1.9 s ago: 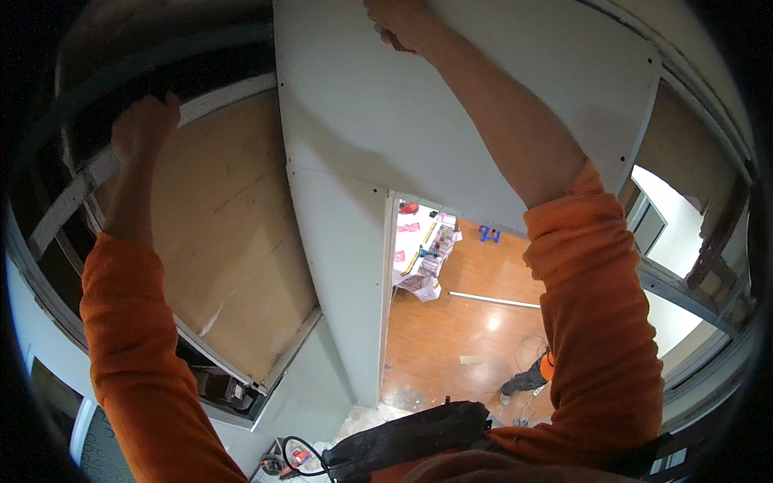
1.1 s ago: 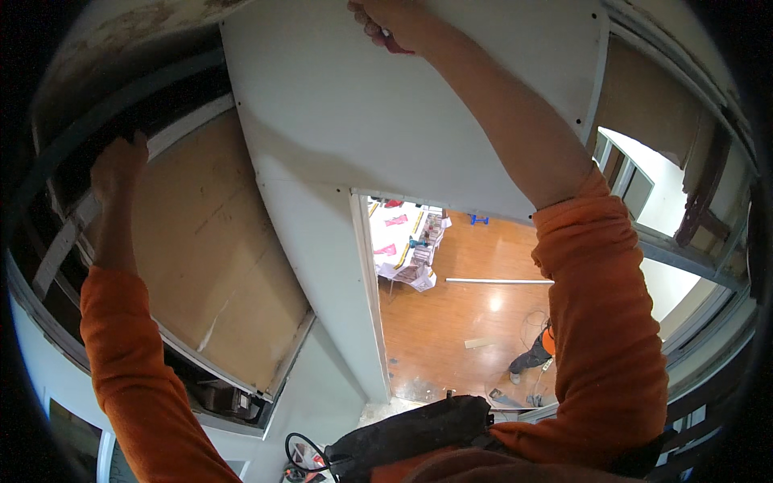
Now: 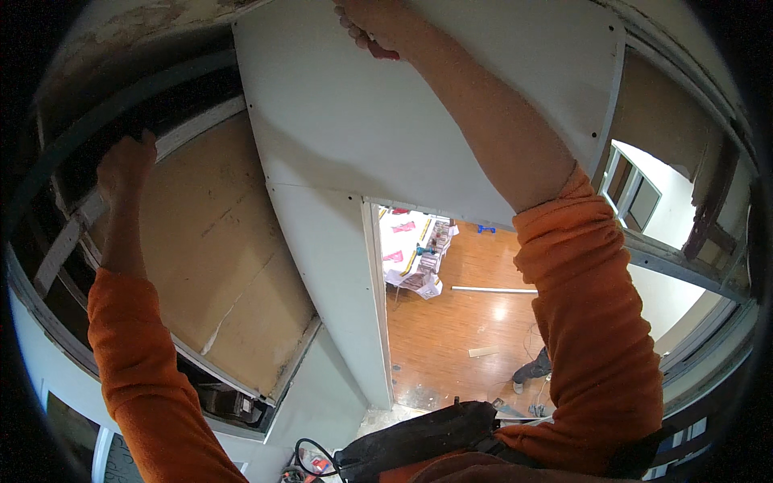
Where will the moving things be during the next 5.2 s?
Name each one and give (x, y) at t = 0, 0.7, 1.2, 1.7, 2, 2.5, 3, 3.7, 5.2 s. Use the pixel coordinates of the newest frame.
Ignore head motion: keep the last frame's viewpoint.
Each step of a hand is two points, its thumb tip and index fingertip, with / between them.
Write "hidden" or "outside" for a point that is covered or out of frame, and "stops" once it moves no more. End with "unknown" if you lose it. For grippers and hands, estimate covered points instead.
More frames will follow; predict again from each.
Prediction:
red utility knife: (372, 45) (421, 45) (408, 61) (388, 38) (404, 34) (475, 48) (635, 102) (379, 47) (599, 66)
right hand: outside/(343, 14) (394, 1)/(389, 14) (355, 25)/(374, 45) outside/(363, 17) outside/(377, 15) outside/(436, 13) (629, 47)/(628, 74) (344, 9)/(350, 25) (591, 20)/(587, 42)

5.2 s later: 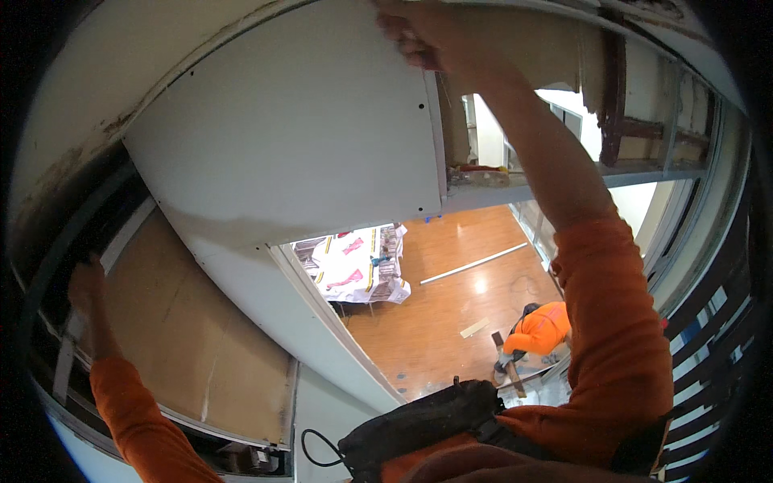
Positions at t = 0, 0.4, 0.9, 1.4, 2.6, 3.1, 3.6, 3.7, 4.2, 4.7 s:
red utility knife: (408, 39) (390, 72) (236, 103) (178, 136) (245, 286) (78, 248) (78, 279) (85, 268) stops
plaster-stained putty knife: (481, 178) (481, 178) (481, 178) (481, 178) (481, 178) (482, 165) (483, 154) (485, 154) (171, 152) (168, 139)
left hand: (90, 252)/(83, 275) (89, 254)/(86, 275) (89, 254)/(88, 277) (91, 250)/(88, 274) (242, 303)/(258, 276) (83, 256)/(75, 254) (84, 282)/(82, 298) (92, 268)/(89, 288) stops
right hand: outside/(387, 23) (387, 95)/(394, 99) (223, 119)/(234, 112) (152, 114)/(160, 129) (272, 307)/(254, 266) (459, 182)/(453, 166) (511, 166)/(510, 158) (508, 180)/(502, 168) (163, 153)/(168, 155) (158, 135)/(165, 140)

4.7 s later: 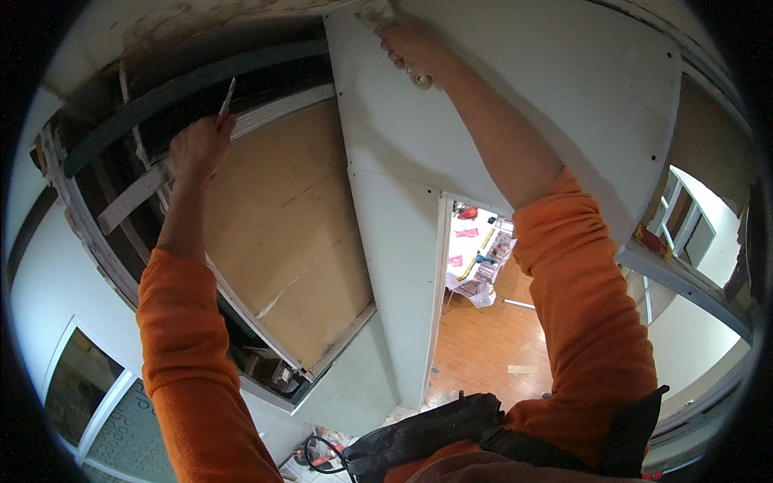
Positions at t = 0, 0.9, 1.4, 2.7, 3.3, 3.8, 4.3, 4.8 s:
plaster-stained putty knife: (394, 39) (370, 45) (412, 41) (421, 35) (436, 36) (433, 34) (437, 19) (431, 43)
right hand: (376, 31)/(382, 40) (360, 22)/(369, 7) (399, 32)/(397, 41) (405, 17)/(407, 30) (428, 17)/(424, 28) (429, 17)/(426, 26) (426, 17)/(433, 10) (417, 30)/(425, 38)

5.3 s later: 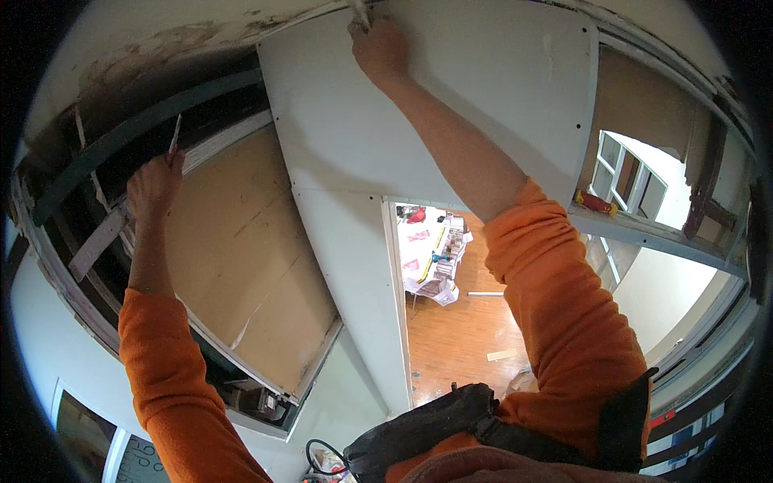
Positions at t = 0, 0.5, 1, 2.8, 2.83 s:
plaster-stained putty knife: (362, 19) (360, 33) (395, 57) (437, 271) (462, 279)
right hand: (346, 31)/(363, 25) (344, 44)/(353, 35) (376, 36)/(375, 42) (440, 285)/(435, 271) (460, 294)/(454, 277)

